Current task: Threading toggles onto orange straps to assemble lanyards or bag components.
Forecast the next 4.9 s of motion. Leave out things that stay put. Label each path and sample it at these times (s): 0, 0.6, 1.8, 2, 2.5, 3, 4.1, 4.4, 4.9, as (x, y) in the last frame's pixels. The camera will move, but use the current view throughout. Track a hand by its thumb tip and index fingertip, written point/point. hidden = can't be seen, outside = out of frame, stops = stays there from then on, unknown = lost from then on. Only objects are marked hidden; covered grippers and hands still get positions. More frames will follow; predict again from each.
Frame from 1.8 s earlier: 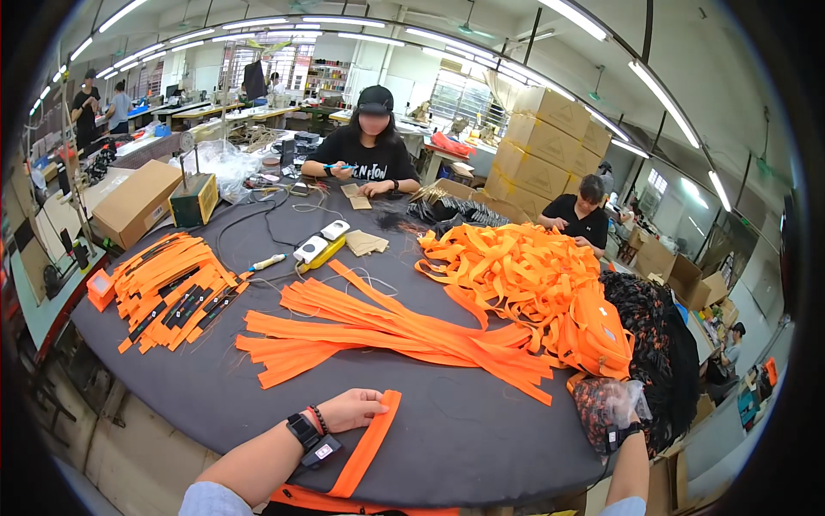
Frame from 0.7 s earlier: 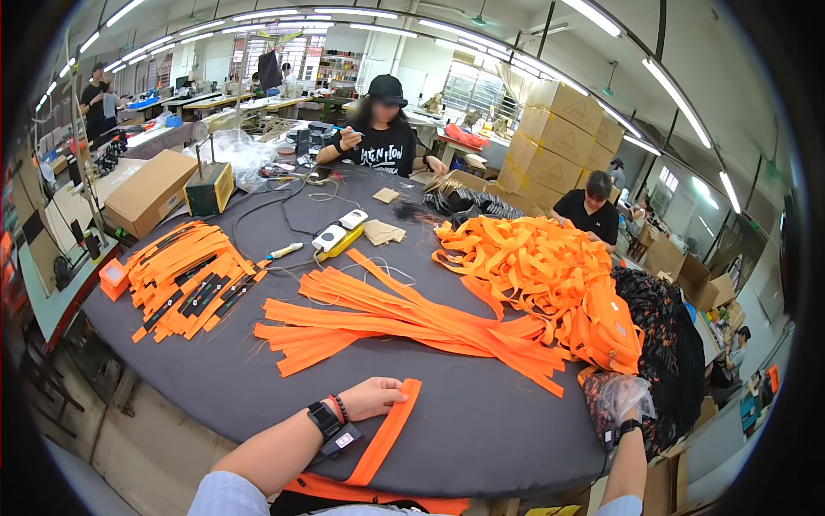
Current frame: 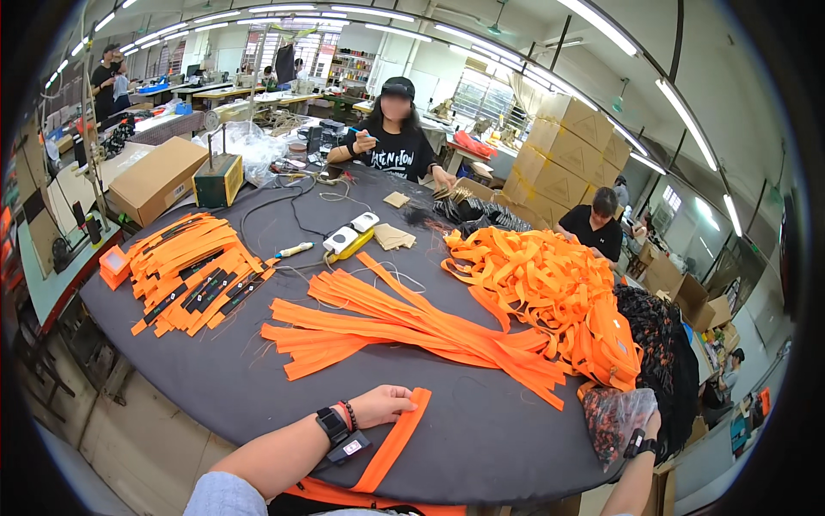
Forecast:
orange zipper strap: (393, 444) (387, 444) (402, 467) (388, 449) (373, 438) stops
left hand: (416, 405)/(417, 405) (411, 407)/(413, 406) (421, 439)/(432, 437) (403, 402)/(413, 399) (404, 385)/(405, 389) (414, 402)/(413, 402) (402, 394)/(401, 392) (400, 390)/(397, 386) (404, 404)/(402, 396)
right hand: (648, 406)/(642, 410) (603, 364)/(603, 375) (527, 438)/(530, 436) (477, 427)/(474, 427) (428, 396)/(422, 397) (427, 407)/(427, 398) (421, 407)/(426, 396) (417, 411)/(419, 403) (426, 409)/(422, 403)

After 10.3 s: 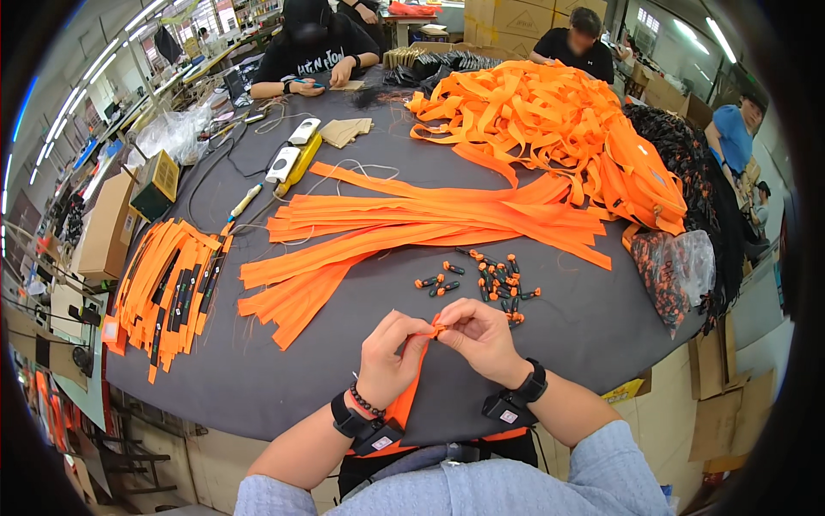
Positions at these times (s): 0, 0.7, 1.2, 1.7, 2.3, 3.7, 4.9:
orange zipper strap: (406, 397) (407, 396) (406, 398) (405, 401) (406, 397) (416, 388) (442, 397)
black and orange toggle: (438, 332) (438, 332) (439, 331) (439, 328) (438, 328) (422, 331) (432, 347)
left hand: (425, 332)/(427, 328) (431, 334)/(426, 329) (430, 335)/(427, 329) (432, 332)/(425, 327) (432, 335)/(428, 321) (408, 325)/(417, 320) (419, 338)/(428, 332)
right hand: (444, 336)/(442, 323) (446, 335)/(441, 322) (446, 335)/(443, 320) (445, 335)/(444, 322) (444, 336)/(441, 323) (439, 338)/(431, 336) (444, 345)/(442, 341)

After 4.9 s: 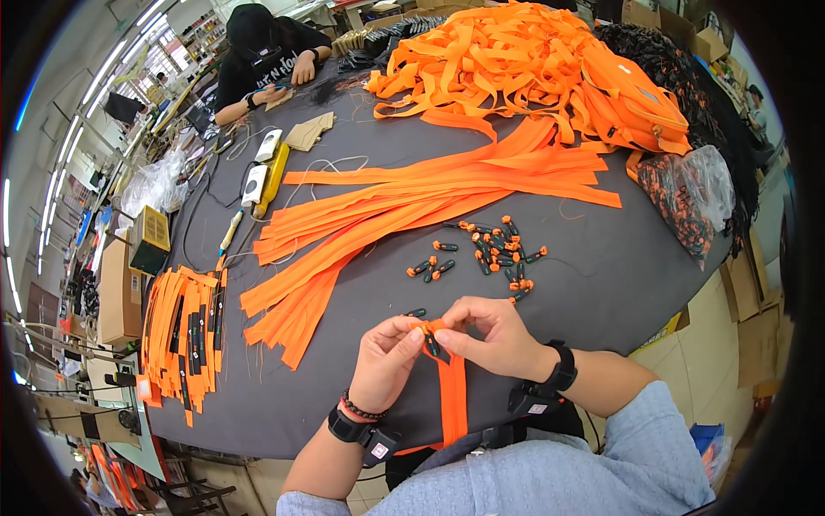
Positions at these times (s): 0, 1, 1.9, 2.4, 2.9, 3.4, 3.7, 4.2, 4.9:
orange zipper strap: (452, 393) (439, 390) (441, 390) (432, 388) (438, 392) (430, 386) (431, 390) (445, 364) (453, 364)
black and orange toggle: (432, 342) (432, 338) (436, 346) (430, 334) (438, 349) (433, 336) (437, 340) (448, 358) (451, 377)
left hand: (416, 334)/(425, 326) (423, 331)/(429, 320) (428, 341)/(436, 330) (420, 329)/(430, 321) (429, 338)/(435, 331) (423, 328)/(430, 323) (428, 330)/(434, 325) (446, 343)/(448, 344) (454, 353)/(454, 365)
right hand: (444, 337)/(442, 332) (445, 328)/(431, 315) (447, 332)/(439, 328) (443, 328)/(431, 308) (443, 334)/(436, 330) (445, 319)/(440, 314) (444, 325)/(446, 325) (461, 282)/(449, 287) (488, 243)/(480, 245)

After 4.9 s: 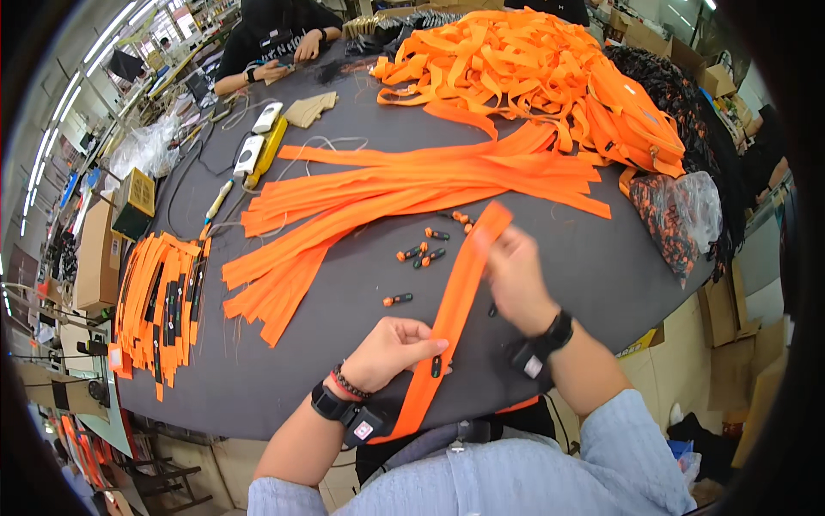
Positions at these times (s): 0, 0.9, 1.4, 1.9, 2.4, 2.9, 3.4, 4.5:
orange zipper strap: (438, 351) (477, 416) (512, 410) stops
orange zipper strap: hidden hidden (482, 176) (459, 182) (424, 304) (438, 334) (425, 337) (430, 335)
black and orange toggle: (437, 364) (464, 430) (511, 489) hidden hidden hidden hidden hidden
left hand: (440, 340)/(438, 352) (356, 464)/(357, 446) unknown
right hand: (484, 233)/(476, 235) (613, 359)/(615, 356) (603, 244)/(612, 225) (600, 221)/(608, 216) (596, 373)/(609, 355) (579, 284)/(565, 285) (471, 279)/(475, 286) (464, 292)/(471, 298)

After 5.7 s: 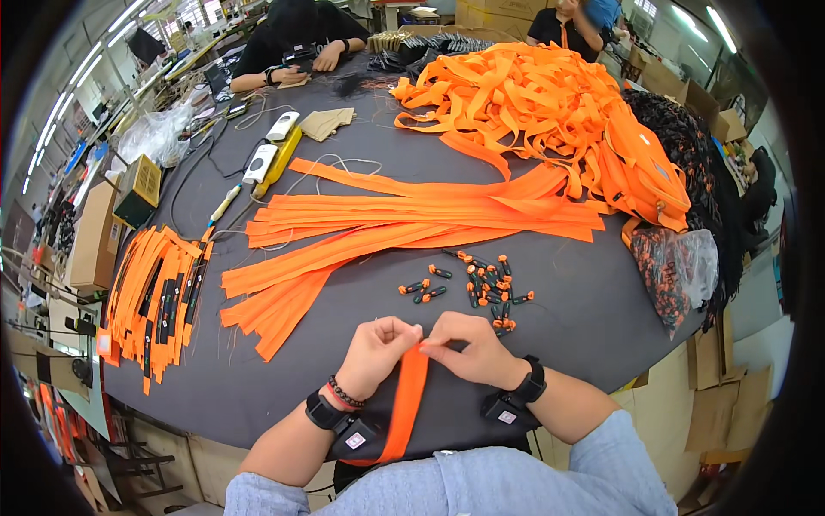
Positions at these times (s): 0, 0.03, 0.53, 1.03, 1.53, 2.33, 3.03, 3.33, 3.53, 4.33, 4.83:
orange zipper strap: (406, 402) (401, 403) (366, 373) (370, 380) (387, 394) (390, 389) (417, 406) (418, 407) (415, 407) (408, 406) (409, 408)
black and orange toggle: (394, 335) (394, 335) (394, 335) (412, 327) (421, 328) (422, 324) (416, 338) (419, 343) stops
left hand: (413, 329)/(416, 335) (410, 326)/(414, 333) (355, 286)/(369, 279) (385, 301)/(388, 293) (413, 323)/(417, 316) (410, 321)/(415, 314) (402, 325)/(415, 324) (407, 327)/(418, 328) stops
right hand: (426, 352)/(432, 350) (425, 356)/(432, 353) (423, 330)/(416, 312) (418, 335)/(411, 324) (430, 326)/(429, 312) (432, 322)/(428, 310) (433, 337)/(431, 335) (432, 340)/(432, 337) (432, 339)/(434, 334) (435, 334)/(425, 316) (432, 333)/(425, 323)

